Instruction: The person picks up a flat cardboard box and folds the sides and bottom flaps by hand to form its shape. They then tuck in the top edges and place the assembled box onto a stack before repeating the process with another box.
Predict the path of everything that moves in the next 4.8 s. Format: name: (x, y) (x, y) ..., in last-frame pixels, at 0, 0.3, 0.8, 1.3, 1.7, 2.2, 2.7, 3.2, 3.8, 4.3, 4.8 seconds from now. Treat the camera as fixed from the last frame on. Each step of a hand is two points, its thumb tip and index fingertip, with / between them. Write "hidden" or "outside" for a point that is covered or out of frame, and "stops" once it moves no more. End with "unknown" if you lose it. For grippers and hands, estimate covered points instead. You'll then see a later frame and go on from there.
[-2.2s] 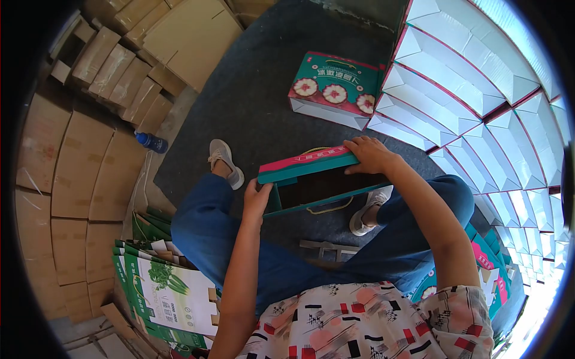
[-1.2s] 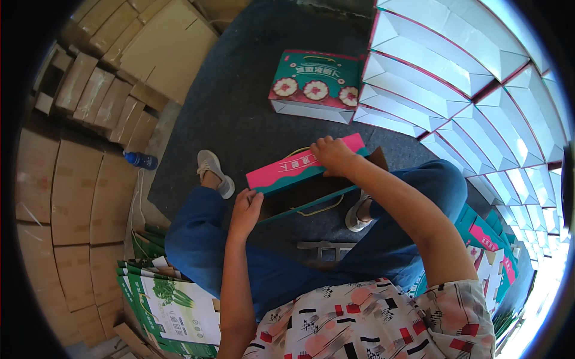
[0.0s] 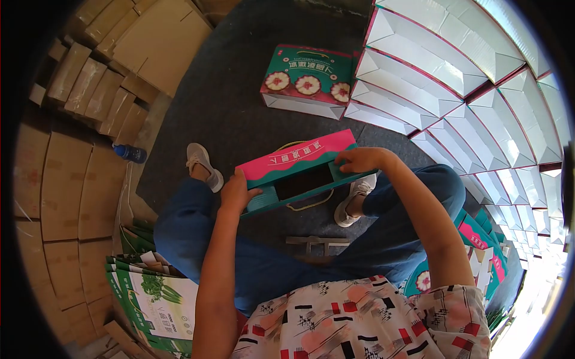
teal and pink cardboard gift box: (304, 175) (302, 174) (298, 169) (275, 91) (292, 65) (303, 56) (305, 62) stops
teal and pink cardboard gift box: (420, 280) (420, 280) (420, 280) (420, 280) (420, 280) (420, 280) (420, 280) (418, 283) (420, 278) (440, 273) (477, 188)
left hand: (260, 193)/(243, 175) (258, 191)/(241, 175) (231, 185)/(241, 187) (211, 101)/(220, 105) (255, 82)/(240, 90) (261, 76)/(242, 72) (322, 216)/(316, 203) (315, 252)/(311, 239) (312, 253)/(307, 242) (314, 249)/(309, 240) (316, 237)/(308, 224)
right hand: (341, 170)/(336, 162) (350, 161)/(351, 161) (351, 180)/(346, 167) (329, 81)/(345, 60) (315, 99)/(321, 73) (324, 89)/(326, 67) (412, 127)/(410, 119) (414, 268)/(422, 258) (411, 255)/(417, 240) (456, 258)/(462, 256) (532, 217)/(533, 214)

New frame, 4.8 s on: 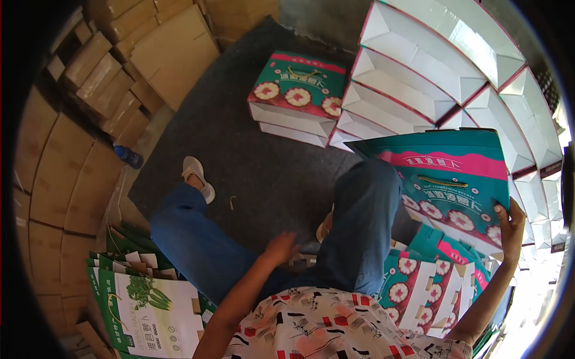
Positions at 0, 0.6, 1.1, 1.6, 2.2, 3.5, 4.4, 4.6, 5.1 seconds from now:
teal and pink cardboard gift box: (440, 187) (367, 111) (255, 68) (229, 183) (253, 195) (292, 177) stops
left hand: (300, 245)/(293, 234) (245, 117)/(224, 83) (196, 192)/(207, 178) (202, 221)/(202, 191) (236, 203)/(241, 194) (285, 195)/(278, 164) (291, 204)/(281, 185) (299, 215)/(284, 191) (299, 217)/(284, 191)
right hand: (498, 204)/(500, 203) (454, 94)/(447, 93) (415, 90)/(390, 78) (304, 229)/(294, 231) (252, 204)/(260, 189) (298, 171)/(302, 149) (310, 218)/(308, 199) (306, 217)/(305, 198) (273, 118)/(282, 116)

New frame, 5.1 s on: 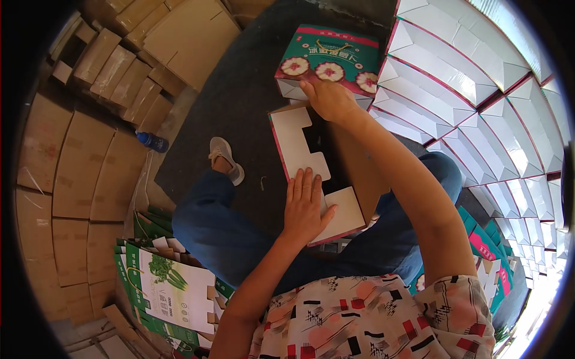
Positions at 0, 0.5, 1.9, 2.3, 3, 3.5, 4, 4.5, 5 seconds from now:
teal and pink cardboard gift box: (325, 166) (328, 170) (308, 151) (308, 152) (308, 158) (320, 193) (288, 135) (319, 178) (322, 162)
left hand: (333, 205)/(318, 177) (373, 231)/(361, 206) (297, 189)/(281, 167) (303, 192)/(287, 171) (268, 179)/(248, 164) (248, 178)/(272, 189) (198, 183)/(219, 172) (256, 172)/(254, 171) (270, 159)/(263, 160)
right hand: (303, 97)/(313, 94) (320, 134)/(328, 109) (351, 161)/(345, 133) (345, 168)/(338, 145) (353, 133)/(356, 117) (361, 127)/(360, 147) (384, 117)/(366, 107) (360, 146)/(361, 149) (363, 146)/(372, 151)

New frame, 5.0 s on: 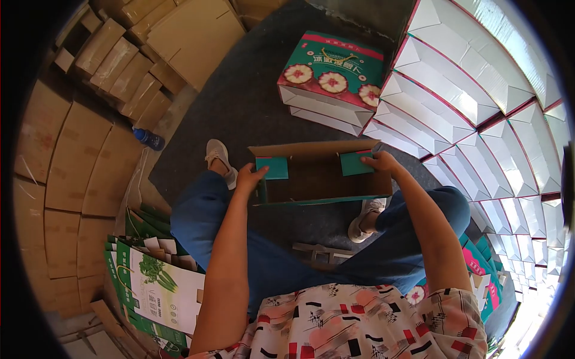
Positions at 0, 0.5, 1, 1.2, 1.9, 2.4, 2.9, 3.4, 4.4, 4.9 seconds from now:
left hand: (267, 167)/(260, 167) (262, 159)/(258, 160) (275, 172)/(267, 175) (273, 178)/(269, 174) (251, 173)/(251, 170) (256, 171)/(254, 171) (280, 185)/(262, 169) (277, 176)/(256, 171) stops
right hand: (361, 160)/(370, 165) (360, 145)/(361, 123) (352, 155)/(357, 140) (354, 157)/(356, 143) (336, 172)/(343, 142) (342, 168)/(341, 145) (342, 162)/(342, 144) (342, 166)/(342, 143) (360, 183)/(367, 158) (355, 170)/(357, 169)

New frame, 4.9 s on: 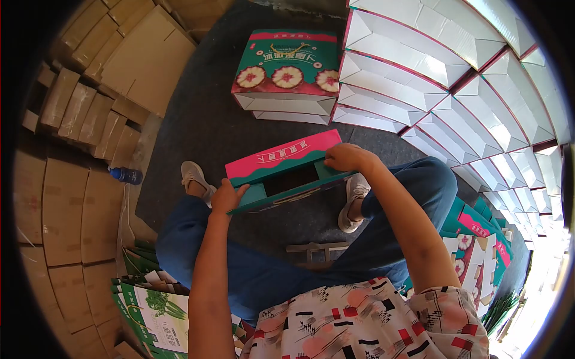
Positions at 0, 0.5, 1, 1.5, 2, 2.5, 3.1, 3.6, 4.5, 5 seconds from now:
teal and pink cardboard gift box: (289, 173) (288, 173) (287, 172) (288, 171) (286, 165) (281, 162) (264, 53) (272, 54) (279, 53) (279, 53)
teal and pink cardboard gift box: (449, 251) (449, 251) (449, 251) (449, 251) (449, 251) (449, 251) (449, 251) (449, 251) (449, 251) (428, 264)
left hand: (248, 186)/(228, 186) (246, 186)/(229, 186) (226, 180)/(230, 187) (240, 181)/(238, 187) (239, 184)/(238, 183) (251, 193)/(243, 188) (205, 68)/(189, 71) (219, 76)/(209, 84) (291, 202)/(286, 191) (350, 207)/(337, 178)
right hand: (327, 163)/(330, 161) (335, 166)/(341, 160) (332, 160)/(348, 149) (330, 156)/(342, 157) (331, 139)/(345, 139) (325, 131)/(334, 134) (309, 29)/(327, 11) (297, 77)/(295, 48) (406, 195)/(410, 184) (405, 256)/(410, 242)

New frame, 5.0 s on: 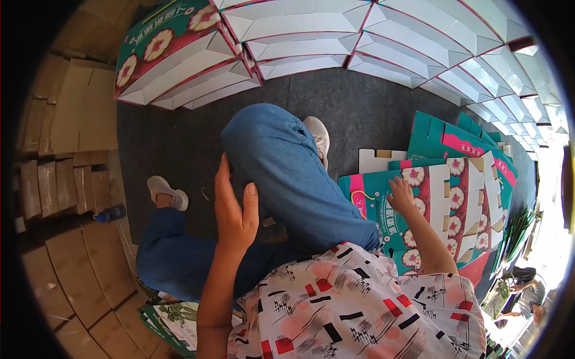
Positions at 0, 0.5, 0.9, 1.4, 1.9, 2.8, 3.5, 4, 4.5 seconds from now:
teal and pink cardboard gift box: (400, 215) (406, 223) (428, 197) (335, 45) (91, 49) (111, 292) (99, 292) (88, 302) (75, 309)
left hand: (251, 185)/(228, 158) (257, 209)/(236, 189) (250, 213)/(234, 195) (203, 215)/(185, 200) (153, 206)/(148, 193) (146, 236)/(152, 220) (164, 225)/(169, 211) (167, 240)/(169, 224) (104, 262)/(100, 245)
right hand: (388, 197)/(390, 181) (398, 205)/(404, 192) (470, 170)/(478, 164) (508, 65)/(499, 51) unknown

